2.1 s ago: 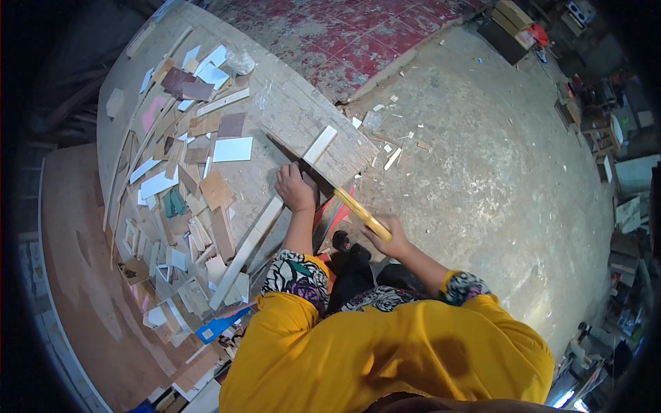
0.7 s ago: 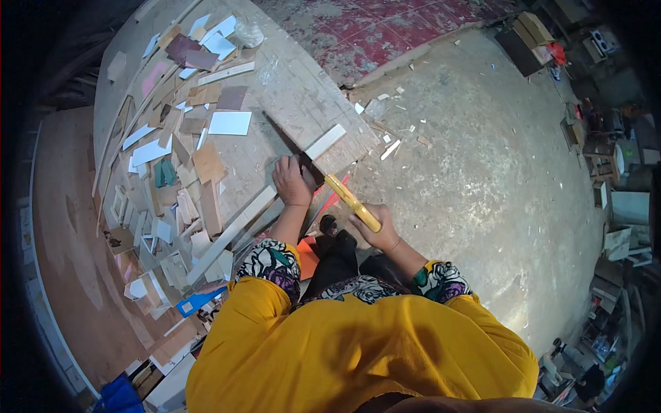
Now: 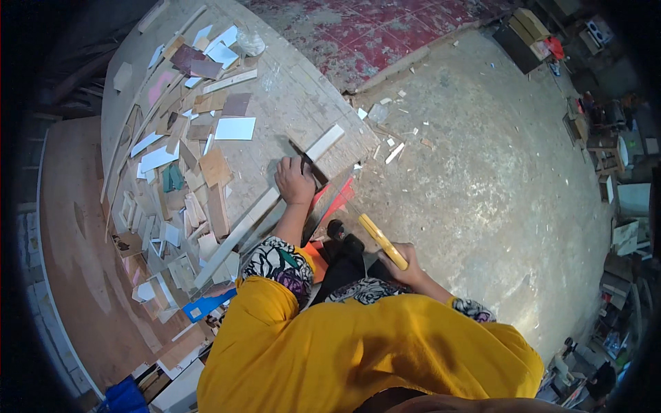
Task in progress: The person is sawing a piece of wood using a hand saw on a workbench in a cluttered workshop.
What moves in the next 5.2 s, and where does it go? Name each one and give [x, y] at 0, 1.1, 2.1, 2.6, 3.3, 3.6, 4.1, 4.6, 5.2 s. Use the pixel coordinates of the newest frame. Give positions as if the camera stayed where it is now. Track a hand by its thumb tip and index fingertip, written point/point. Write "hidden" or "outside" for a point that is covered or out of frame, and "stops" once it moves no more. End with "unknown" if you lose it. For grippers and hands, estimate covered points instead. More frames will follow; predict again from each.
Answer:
hand saw with yellow handle: [353, 206] [363, 191] [348, 180] [346, 188] [359, 199] [354, 205] [355, 203] [341, 187] [359, 199]
long pale wooden strip: [263, 205] [262, 201] [249, 184] [254, 185] [263, 190] stops
left hand: [306, 166]/[300, 160] [263, 214]/[252, 201] [302, 156]/[291, 134] [307, 148]/[300, 138] [316, 155]/[311, 148] stops
right hand: [375, 249]/[378, 250] [390, 234]/[395, 233] [368, 234]/[375, 231] [372, 242]/[375, 233] [381, 250]/[389, 241] [370, 260]/[369, 241] [374, 255]/[373, 241] [362, 241]/[360, 226] [382, 255]/[382, 241]

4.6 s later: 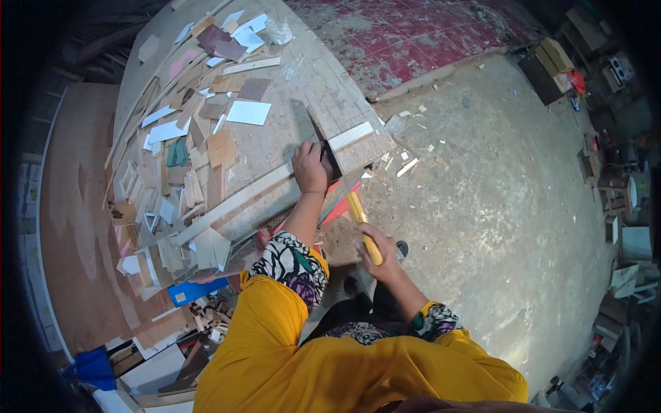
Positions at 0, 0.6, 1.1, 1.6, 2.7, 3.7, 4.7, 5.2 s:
hand saw with yellow handle: [347, 189] [365, 204] [358, 207] [360, 202] [359, 190] [350, 171] [365, 199] [353, 197]
right hand: [361, 248]/[362, 232] [381, 266]/[382, 251] [373, 265]/[373, 252] [378, 259]/[376, 243] [381, 247]/[378, 234] [367, 225]/[367, 209] [384, 259]/[383, 244] [368, 263]/[366, 248]

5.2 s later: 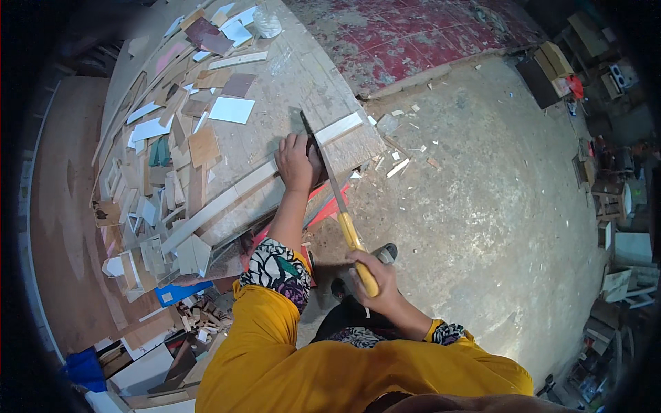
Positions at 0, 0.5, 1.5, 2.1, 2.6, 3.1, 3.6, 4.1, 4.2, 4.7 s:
hand saw with yellow handle: [339, 201] [353, 203] [348, 183] [357, 200] [385, 181] [403, 163] [404, 140] [398, 125] [405, 131] [386, 107]
long pale wooden strip: [257, 178] [256, 178] [260, 174] [255, 169] [270, 153] [284, 139] [289, 133] [291, 130] [287, 134] [288, 135]
left hand: [310, 149]/[307, 140] [314, 149]/[310, 142] [326, 158]/[324, 149] [324, 144]/[322, 135] [352, 127]/[352, 122] [357, 120]/[349, 103] [366, 130]/[363, 119] stops
right hand: [354, 272]/[352, 256] [371, 267]/[369, 254] [361, 250]/[361, 234] [371, 264]/[370, 248] [395, 250]/[398, 230] [420, 225]/[422, 201] [434, 208]/[433, 181] [425, 180]/[422, 155] [437, 186]/[431, 158] [407, 147]/[403, 124]

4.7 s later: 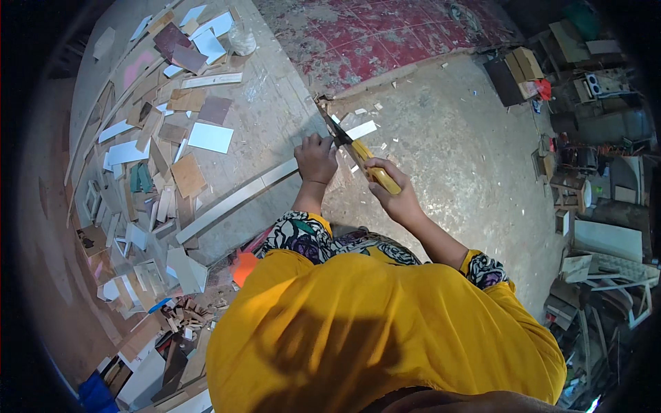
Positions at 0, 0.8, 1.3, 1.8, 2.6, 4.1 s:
hand saw with yellow handle: [356, 150] [355, 149] [356, 156] [358, 152] [361, 159] [406, 177]
long pale wooden strip: [272, 178] [268, 176] [263, 176] [261, 172] [205, 216] [205, 216]
short pale wood block: hidden hidden hidden hidden [362, 131] [305, 103]
left hand: [333, 149]/[329, 140] [330, 145]/[326, 136] [329, 145]/[326, 135] [327, 139]/[323, 130] [364, 135]/[361, 130] [298, 95]/[304, 95]
right hand: [372, 186]/[370, 167] [371, 189]/[366, 168] [376, 202]/[372, 179] [375, 193]/[372, 173] [379, 216]/[374, 192] [413, 215]/[414, 198]

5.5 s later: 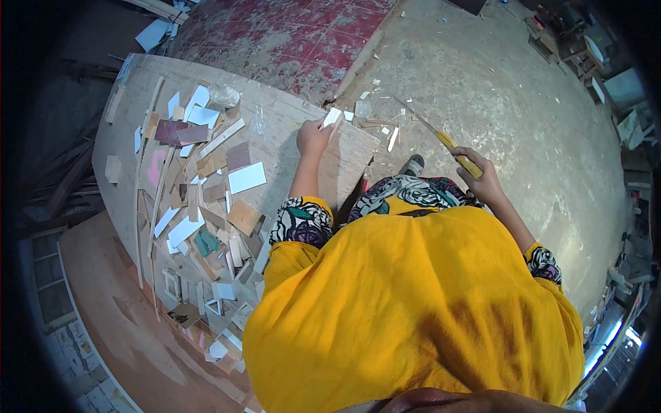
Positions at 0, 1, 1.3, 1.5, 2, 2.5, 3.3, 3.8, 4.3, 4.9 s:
hand saw with yellow handle: [438, 134] [441, 133] [443, 134] [440, 136] [426, 113] [282, 152] [257, 173] stops
long pale wooden strip: [265, 253] [265, 253] [265, 253] [265, 253] [287, 207] [289, 202] [285, 217] [289, 213] stops
short pale wood block: [330, 119] [329, 124] [331, 123] [330, 124] [327, 127] [327, 127] [324, 135] [325, 139] [326, 138] [328, 130]
left hand: [331, 128]/[322, 122] [328, 142]/[316, 129] [329, 141]/[318, 130] [327, 141]/[316, 131] [315, 156]/[299, 144] [318, 198]/[313, 193] [321, 163]/[313, 159] [324, 154]/[319, 151] stops
right hand: [458, 171]/[454, 153] [460, 170]/[455, 152] [461, 169]/[457, 151] [457, 170]/[453, 152] [451, 149]/[442, 132] [331, 178]/[313, 177] [340, 128]/[325, 126] [336, 133]/[330, 131] [337, 134]/[327, 133] [338, 108]/[334, 100]

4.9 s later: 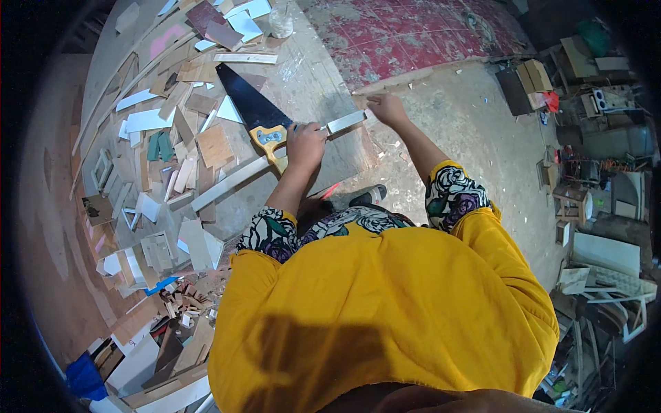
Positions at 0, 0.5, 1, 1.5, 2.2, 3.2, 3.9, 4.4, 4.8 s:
hand saw with yellow handle: [254, 112] [254, 112] [254, 112] [254, 112] [254, 110] [380, 89] [415, 153] [400, 160] [399, 164]
long pale wooden strip: [258, 166] [258, 165] [258, 166] [256, 167] [260, 167] [279, 156] [304, 142] stops
short pale wood block: [346, 121] [344, 121] [344, 122] [339, 124] [246, 70] stops
left hand: [324, 136]/[324, 135] [325, 134]/[323, 134] [326, 135]/[324, 135] [323, 136]/[322, 137] [335, 148]/[330, 134] [332, 137]/[338, 130] [358, 131]/[359, 126] stops
right hand: [362, 108]/[364, 99] [361, 115]/[366, 116] [361, 115]/[368, 115] [358, 120]/[349, 114] [284, 156]/[289, 142] [413, 149]/[416, 137] [425, 206]/[428, 201] [418, 205]/[417, 204] [413, 209]/[413, 210]

